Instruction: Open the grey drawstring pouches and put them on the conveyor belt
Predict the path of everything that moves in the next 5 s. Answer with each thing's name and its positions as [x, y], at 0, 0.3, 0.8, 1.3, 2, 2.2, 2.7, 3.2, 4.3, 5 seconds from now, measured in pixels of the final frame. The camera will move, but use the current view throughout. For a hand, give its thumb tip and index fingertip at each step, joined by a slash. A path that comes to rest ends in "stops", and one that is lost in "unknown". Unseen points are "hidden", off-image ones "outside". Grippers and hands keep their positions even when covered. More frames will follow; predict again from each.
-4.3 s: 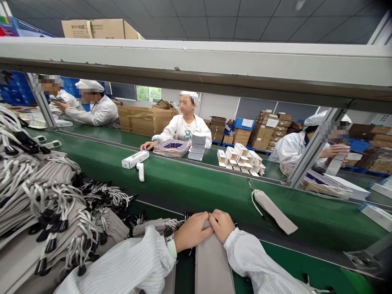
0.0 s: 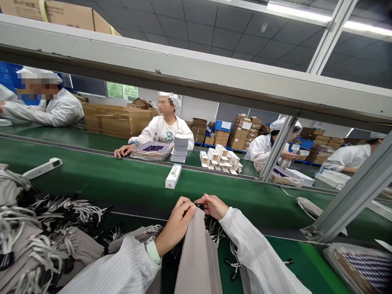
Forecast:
grey drawstring pouch: [196, 253] [193, 253] [208, 259] [196, 224] [226, 197] [231, 202] stops
grey drawstring pouch: hidden hidden hidden [211, 273] [194, 263] [193, 270] [195, 268] [196, 268] [201, 267] [199, 266]
left hand: [195, 206]/[197, 215] [192, 201]/[192, 211] [208, 225]/[197, 238] [191, 192]/[196, 197] [194, 233]/[198, 216] [192, 227]/[196, 218] [192, 224]/[196, 218] [190, 219]/[193, 218] [190, 218]/[189, 223] [193, 215]/[193, 219]
right hand: [205, 193]/[200, 204] [196, 202]/[192, 213] [222, 188]/[218, 195] [195, 206]/[194, 195] [211, 199]/[207, 192] [193, 214]/[189, 215] [195, 215]/[191, 216] [194, 215]/[191, 217] [192, 212]/[191, 219] [196, 209]/[192, 216]

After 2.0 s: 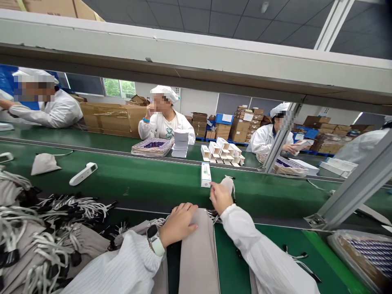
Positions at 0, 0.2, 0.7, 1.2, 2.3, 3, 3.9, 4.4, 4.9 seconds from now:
white handheld device: [83, 174] [83, 174] [83, 174] [83, 174] [83, 174] [83, 174] [83, 174] [83, 174] [161, 179]
grey drawstring pouch: [198, 253] [197, 260] [199, 259] [200, 258] [205, 257] [203, 257] [213, 250] [202, 249] [194, 243]
left hand: [198, 225]/[201, 209] [195, 219]/[199, 211] [195, 216]/[198, 211] [192, 212]/[196, 211] [193, 211]/[192, 216] [196, 208]/[195, 212] [198, 206]/[193, 216] [197, 215]/[202, 218] [201, 222]/[204, 220]
right hand: [213, 192]/[209, 185] [195, 207]/[191, 209] [198, 207]/[194, 209] [197, 208]/[194, 210] [195, 205]/[194, 212] [199, 202]/[195, 209] [202, 195]/[201, 207] [184, 188]/[182, 191] [171, 184]/[173, 182]

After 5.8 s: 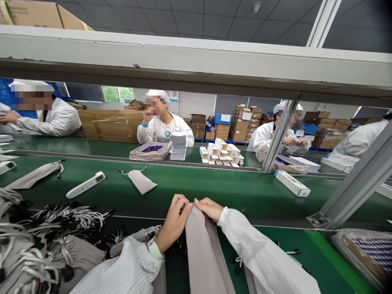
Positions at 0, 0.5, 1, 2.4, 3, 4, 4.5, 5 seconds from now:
white handheld device: [86, 185] [86, 185] [86, 185] [86, 185] [86, 185] [144, 190] [159, 191] [189, 185]
grey drawstring pouch: [201, 250] [209, 254] [219, 179] [236, 198] stops
grey drawstring pouch: hidden hidden [208, 259] [198, 254] [200, 257] [171, 250] [168, 256] [189, 256]
left hand: [190, 204]/[191, 210] [199, 215]/[194, 234] [199, 219]/[198, 212] [194, 225]/[192, 220] [195, 218]/[192, 225] [197, 223]/[205, 212] [194, 213]/[198, 220] [195, 210]/[199, 218]
right hand: [194, 198]/[196, 216] [217, 180]/[213, 189] [224, 175]/[233, 170] [197, 221]/[191, 218] [201, 211]/[197, 214] [159, 186]/[163, 182] [181, 186]/[186, 173] [203, 181]/[213, 164]

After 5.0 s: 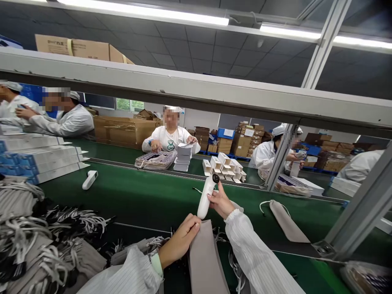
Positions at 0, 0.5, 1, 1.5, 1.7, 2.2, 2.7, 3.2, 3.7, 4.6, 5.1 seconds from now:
white handheld device: [90, 180] [90, 180] [90, 180] [90, 180] [90, 180] [90, 180] [90, 180] [90, 180] [90, 180] [90, 180] [154, 191]
grey drawstring pouch: [205, 260] [195, 255] [204, 256] [191, 247] [192, 246] [219, 205] [213, 207] [228, 211] stops
grey drawstring pouch: hidden hidden hidden hidden hidden [206, 259] [203, 257] [202, 254] [192, 253] [181, 259] [184, 258]
left hand: [199, 223]/[202, 232] [193, 213]/[196, 221] [199, 236]/[190, 252] [191, 199]/[194, 208] [191, 200]/[194, 205] [203, 255]/[206, 233] [199, 249]/[208, 240] [195, 237]/[192, 235] [194, 222]/[184, 230] [198, 233]/[199, 237] unknown
right hand: [208, 194]/[217, 178] [198, 209]/[197, 216] [213, 197]/[217, 207] [199, 220]/[185, 220] [199, 244]/[185, 229] [224, 198]/[229, 192] [212, 204]/[213, 193] [190, 225]/[190, 230] [190, 216]/[199, 230] [186, 208]/[185, 210] [177, 194]/[183, 185]

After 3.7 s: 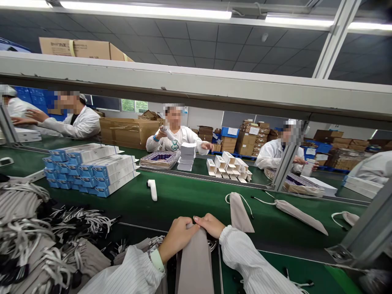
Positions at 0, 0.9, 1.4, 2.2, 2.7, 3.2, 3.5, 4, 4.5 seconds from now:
white handheld device: [153, 189] [153, 189] [166, 192] hidden hidden hidden hidden hidden hidden
grey drawstring pouch: [196, 261] [188, 265] [190, 266] [196, 268] [206, 269] [201, 232] [223, 206] [297, 232] [297, 232]
grey drawstring pouch: hidden hidden hidden hidden hidden outside [215, 285] [204, 278] [204, 279]
left hand: [199, 224]/[188, 232] [202, 235]/[204, 239] unknown
right hand: [194, 217]/[204, 232] [190, 208]/[190, 211] [181, 195]/[187, 185] [200, 207]/[202, 220] [225, 196]/[225, 206] [203, 210]/[204, 199] [225, 201]/[234, 192] [203, 221]/[202, 222] [197, 240]/[199, 228]

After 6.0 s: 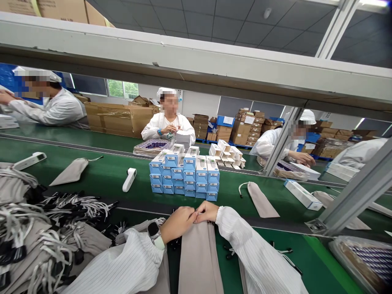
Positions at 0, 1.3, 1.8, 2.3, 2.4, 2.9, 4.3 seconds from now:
white handheld device: [129, 180] [129, 180] [158, 180] [183, 172] [196, 174] [206, 184] hidden
grey drawstring pouch: [197, 257] [198, 259] [198, 257] [197, 255] [198, 256] [201, 248] [212, 251]
right hand: [194, 223]/[193, 222] [196, 223]/[197, 221] [153, 193]/[161, 180] [184, 177]/[193, 163] [195, 178]/[209, 160] [209, 175]/[215, 168] [216, 181]/[208, 188]

